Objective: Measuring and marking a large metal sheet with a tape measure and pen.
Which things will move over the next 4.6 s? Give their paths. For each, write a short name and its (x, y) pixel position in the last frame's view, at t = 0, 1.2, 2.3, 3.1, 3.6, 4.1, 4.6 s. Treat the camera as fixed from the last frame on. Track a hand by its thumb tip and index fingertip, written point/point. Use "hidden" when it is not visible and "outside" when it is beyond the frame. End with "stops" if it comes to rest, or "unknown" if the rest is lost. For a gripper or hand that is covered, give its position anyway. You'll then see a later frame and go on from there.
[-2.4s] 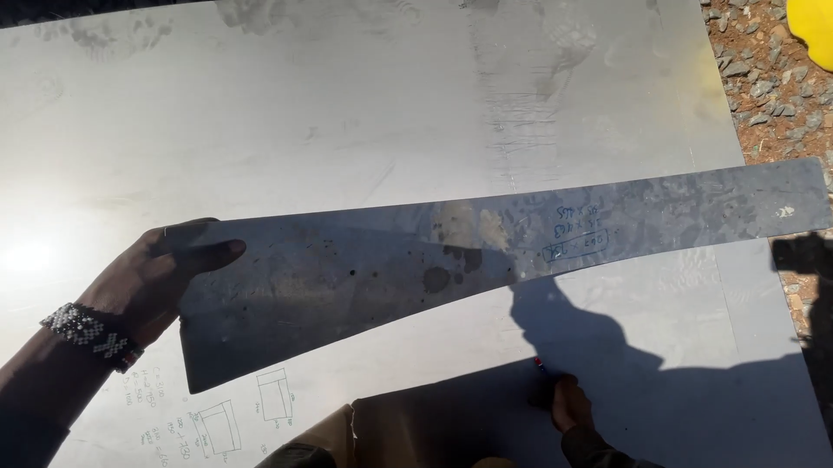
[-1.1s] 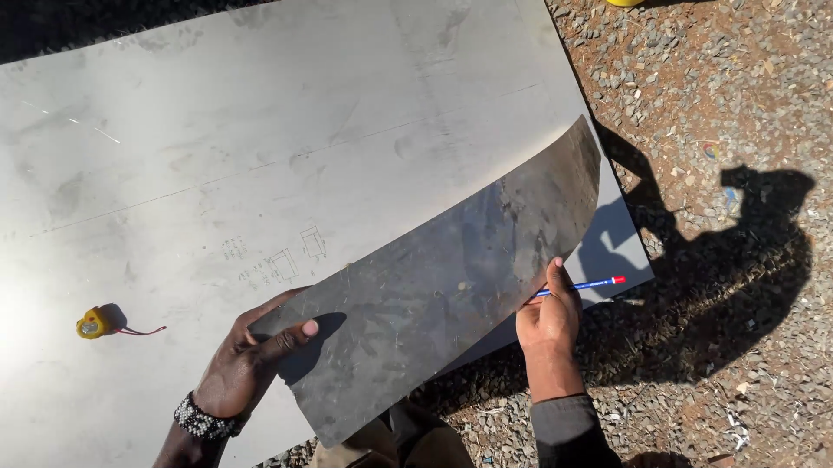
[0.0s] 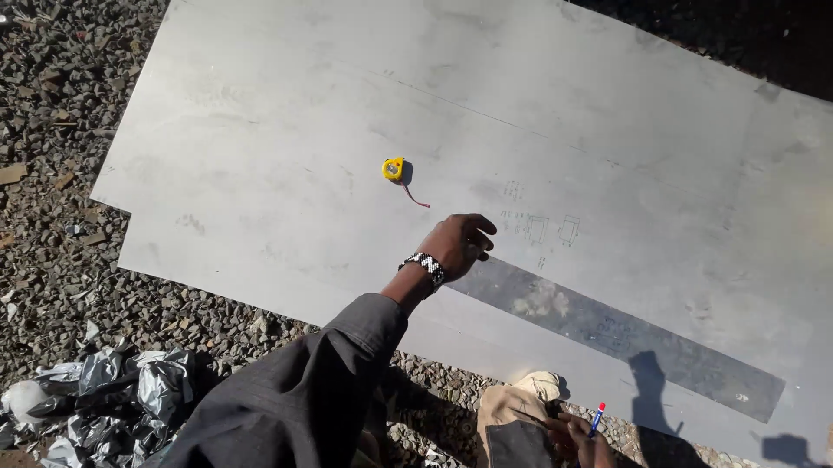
blue pencil with red end: (596, 420) (142, 112) outside (96, 88) (128, 101) (110, 84) (92, 70)
large metal sheet: (469, 175) (469, 175) (469, 175) (469, 175) (469, 175) (248, 67) (250, 57)
left hand: (463, 246)/(489, 239) outside outside outside outside outside outside
right hand: (571, 420)/(561, 413) (124, 109)/(121, 115) (5, 77)/(17, 75) (110, 90)/(112, 84) (140, 102)/(141, 98) (120, 94)/(129, 82) (114, 81)/(108, 71)

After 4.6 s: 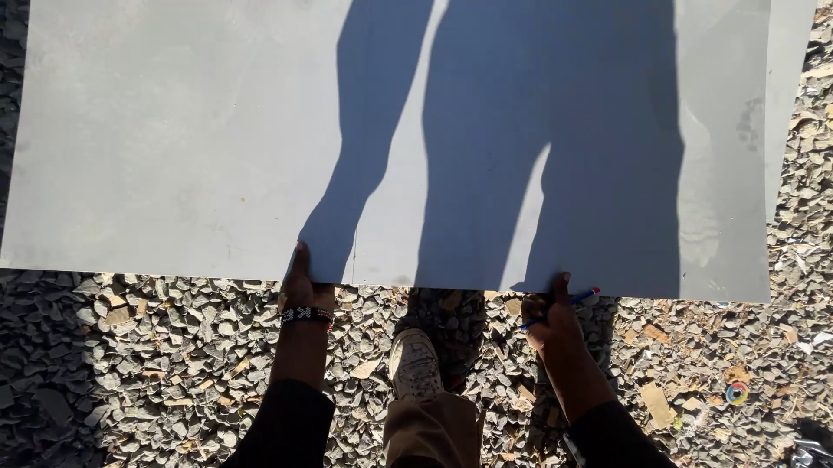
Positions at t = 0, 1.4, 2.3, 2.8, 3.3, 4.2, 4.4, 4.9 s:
blue pencil with red end: (562, 307) outside outside outside outside (580, 418) (602, 347) outside
yellow tape measure: (542, 184) (542, 184) (542, 184) (542, 184) (542, 184) (546, 170) (553, 173) outside
large metal sheet: (397, 137) (561, 19) (438, 435) outside (378, 26) stops
left hand: (297, 244)/(304, 247) (289, 460)/outside unknown
right hand: (563, 274)/(549, 289) outside outside outside outside (566, 412)/(539, 416) (588, 345)/(562, 350) outside

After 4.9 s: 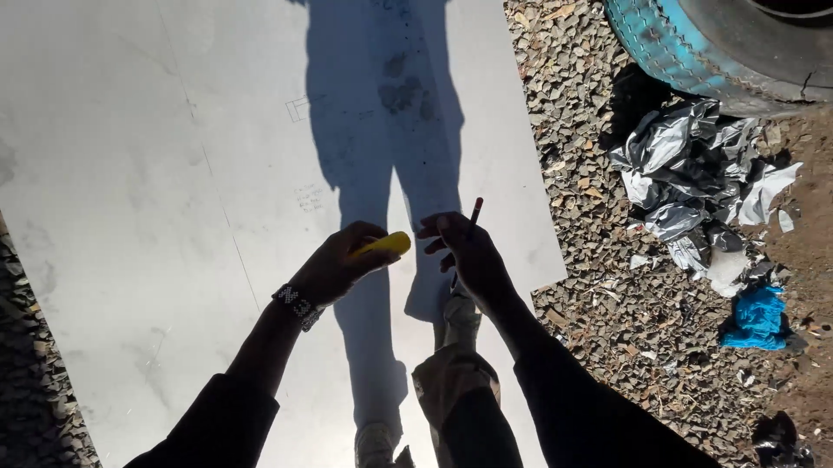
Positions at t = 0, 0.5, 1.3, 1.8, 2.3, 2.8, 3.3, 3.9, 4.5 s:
long narrow metal strip: (406, 78) (406, 78) outside outside outside outside outside outside hidden
blue pencil with red end: (467, 237) (476, 232) (504, 116) outside outside outside outside outside hidden
yellow tape measure: (383, 246) (376, 121) outside outside outside outside outside hidden hidden
left hand: (399, 259)/(388, 237) (380, 107)/(377, 107) outside outside outside outside outside unknown
right hand: (440, 222)/(423, 228) (461, 214)/(456, 221) (499, 81)/(499, 81) outside outside unknown

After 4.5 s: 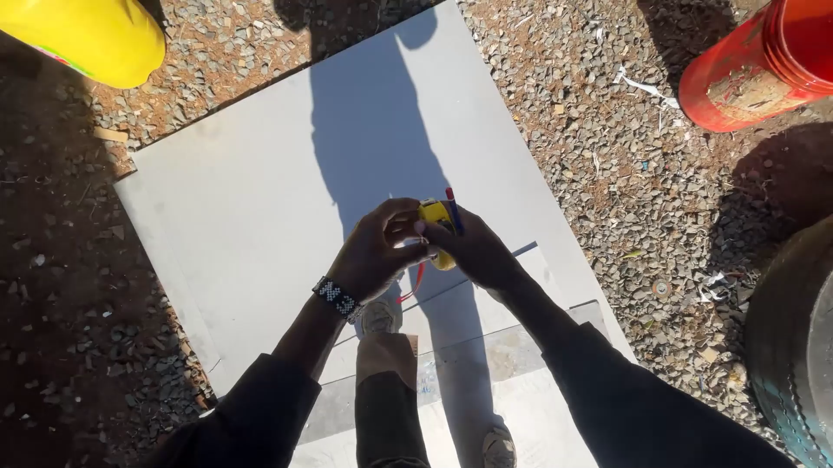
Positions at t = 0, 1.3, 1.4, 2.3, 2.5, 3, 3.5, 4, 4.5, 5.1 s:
blue pencil with red end: (454, 213) (505, 162) (504, 172) (522, 146) (524, 158) (535, 172) (534, 180) (541, 187) (552, 203) (549, 199)
yellow tape measure: (437, 234) (502, 165) (499, 178) (516, 141) (518, 152) (529, 167) (535, 171) (541, 176) (551, 193) (551, 189)
left hand: (434, 243)/(423, 204) (422, 4)/(422, 7) (424, 10)/(423, 16) (446, 3)/outside (441, 7)/(440, 5) (487, 72)/(492, 71) (498, 103)/(500, 105) (504, 108)/(507, 110) (516, 127)/(518, 131) (514, 135)/(515, 136)
right hand: (416, 224)/(417, 222) (502, 171)/(499, 171) (503, 187)/(499, 175) (518, 149)/(521, 147) (521, 151)/(523, 152) (531, 171)/(529, 177) (522, 181)/(536, 179) (534, 185)/(546, 186) (543, 202)/(557, 201) (544, 198)/(563, 197)

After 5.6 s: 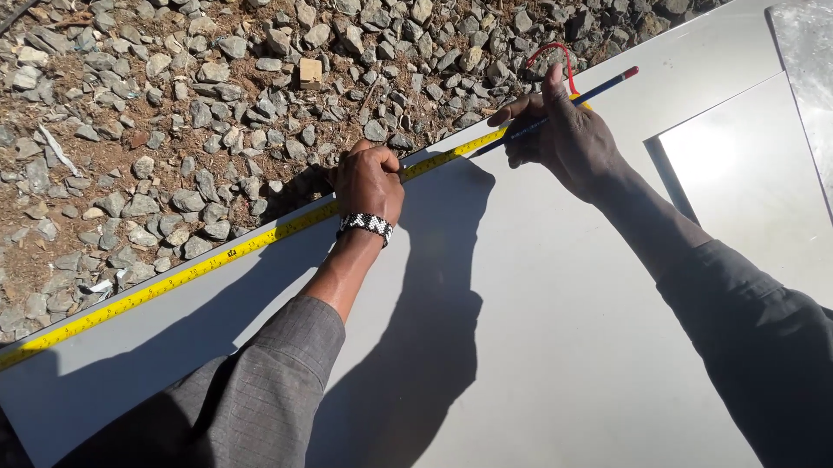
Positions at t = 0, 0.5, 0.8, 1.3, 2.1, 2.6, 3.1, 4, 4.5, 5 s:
blue pencil with red end: (553, 113) (579, 139) (642, 121) (659, 112) (604, 116) (624, 107) (551, 155) (630, 108) (604, 133) (562, 127)
yellow tape measure: (573, 107) (573, 107) (615, 94) (626, 84) (605, 94) (598, 94) (560, 120) (627, 83) (647, 82) (647, 82)
left hand: (374, 183)/(397, 180) (394, 176)/(400, 179) (387, 178)/(400, 181) (393, 177)/(402, 180) stops
right hand: (553, 71)/(498, 128) (502, 116)/(501, 124) (585, 83)/(578, 92) (611, 69)/(594, 76) (581, 117)/(586, 82) (607, 83)/(590, 69) (504, 132)/(490, 133) (605, 106)/(615, 74) (547, 112)/(535, 113) (497, 130)/(496, 134)

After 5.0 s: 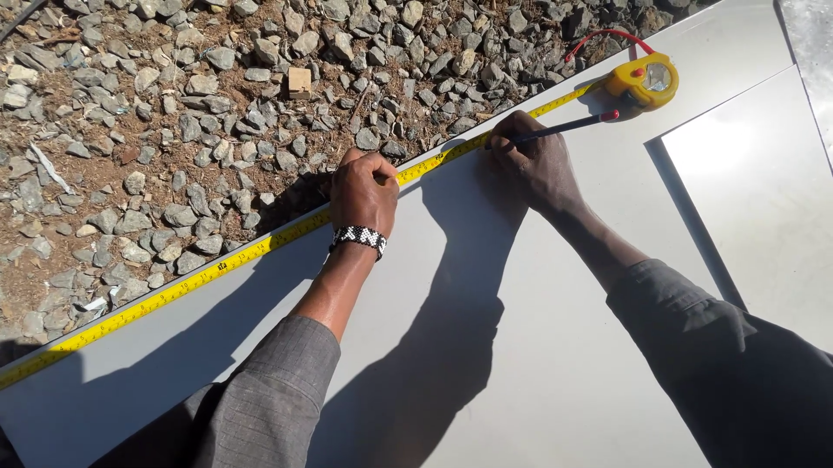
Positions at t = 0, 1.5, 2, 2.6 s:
blue pencil with red end: (557, 129) (513, 98) (616, 100) (564, 221)
yellow tape measure: (643, 82) (643, 82) (630, 72) (530, 240)
left hand: (390, 182)/(395, 178) (391, 181)/(397, 179) (387, 184)/(392, 186) (184, 347)/(189, 330)
right hand: (489, 134)/(489, 136) (498, 141)/(499, 144) (604, 96)/(630, 50) (558, 215)/(549, 214)

